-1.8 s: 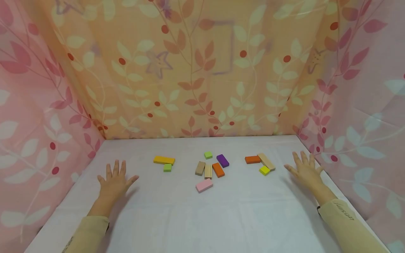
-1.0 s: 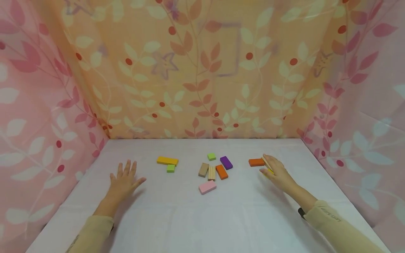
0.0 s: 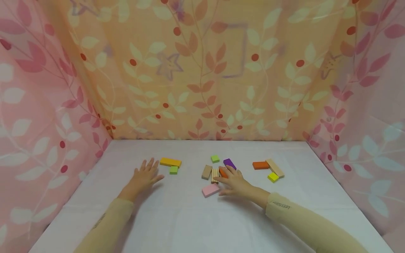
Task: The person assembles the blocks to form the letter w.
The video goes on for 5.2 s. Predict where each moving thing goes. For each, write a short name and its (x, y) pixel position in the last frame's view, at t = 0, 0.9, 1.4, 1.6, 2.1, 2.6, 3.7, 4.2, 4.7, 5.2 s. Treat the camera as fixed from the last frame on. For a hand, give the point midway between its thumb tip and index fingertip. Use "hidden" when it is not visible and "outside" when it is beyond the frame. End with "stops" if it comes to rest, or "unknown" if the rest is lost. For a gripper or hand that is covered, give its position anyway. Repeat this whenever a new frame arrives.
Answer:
pink rectangular block: (211, 190) (206, 183) (194, 178) (190, 177) (189, 175) stops
long golden yellow block: (170, 162) (170, 162) (169, 163) (169, 163) (168, 164) (160, 171) (190, 190) stops
left hand: (159, 169) (169, 168) (166, 169) (164, 168) (161, 169) (153, 181) (191, 197) stops
right hand: (216, 188) (207, 184) (191, 170) (188, 171) stops

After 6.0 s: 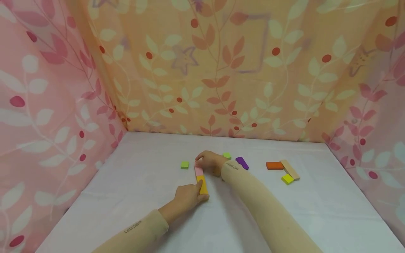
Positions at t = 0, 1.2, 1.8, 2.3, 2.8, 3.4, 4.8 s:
small green square block: (185, 165) (191, 155) (212, 165) (217, 190) (218, 202) (213, 203) (213, 202)
left hand: (204, 191) (196, 183) (204, 180) unknown
right hand: (194, 164) (190, 157) (212, 164) (219, 190) (216, 200) stops

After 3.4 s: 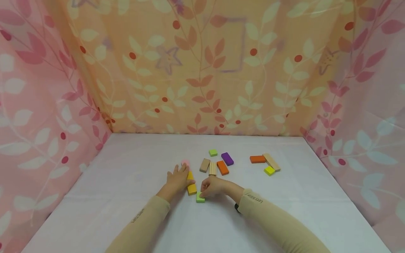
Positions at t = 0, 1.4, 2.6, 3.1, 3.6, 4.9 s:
striped wooden block: (213, 168) (213, 168) (213, 168) (212, 169) (213, 175) (211, 186)
right hand: (201, 197) (200, 196) (212, 167) (213, 169) (214, 171) (208, 184)

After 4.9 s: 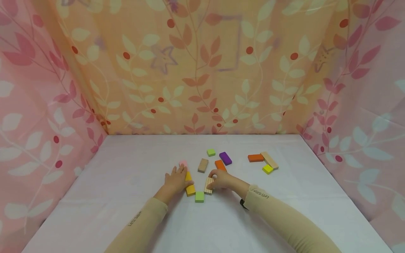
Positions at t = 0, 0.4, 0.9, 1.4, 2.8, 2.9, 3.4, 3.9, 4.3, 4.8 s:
short plain wooden block: (203, 165) (203, 165) (203, 165) (203, 165) (214, 166) (213, 167) (213, 169) stops
right hand: (206, 185) (209, 181) (215, 170) (205, 164) (216, 166) (215, 167) (213, 169) (212, 171) stops

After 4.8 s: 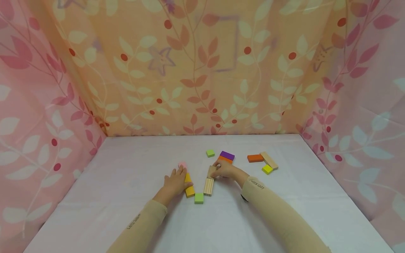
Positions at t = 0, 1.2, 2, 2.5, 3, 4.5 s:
small green square block: (210, 153) (210, 153) (210, 153) (218, 155) (220, 162) (220, 165)
right hand: (211, 173) (215, 162) (210, 155) (218, 157) (219, 163) (229, 158)

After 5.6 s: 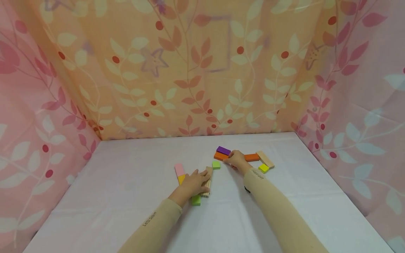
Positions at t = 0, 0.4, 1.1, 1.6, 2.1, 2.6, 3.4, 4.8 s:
orange rectangular block: (221, 157) (222, 158) (235, 166) (227, 177) stops
right hand: (226, 161) (228, 160) (238, 161) (226, 169) (225, 177) (224, 175) (226, 166) (227, 153)

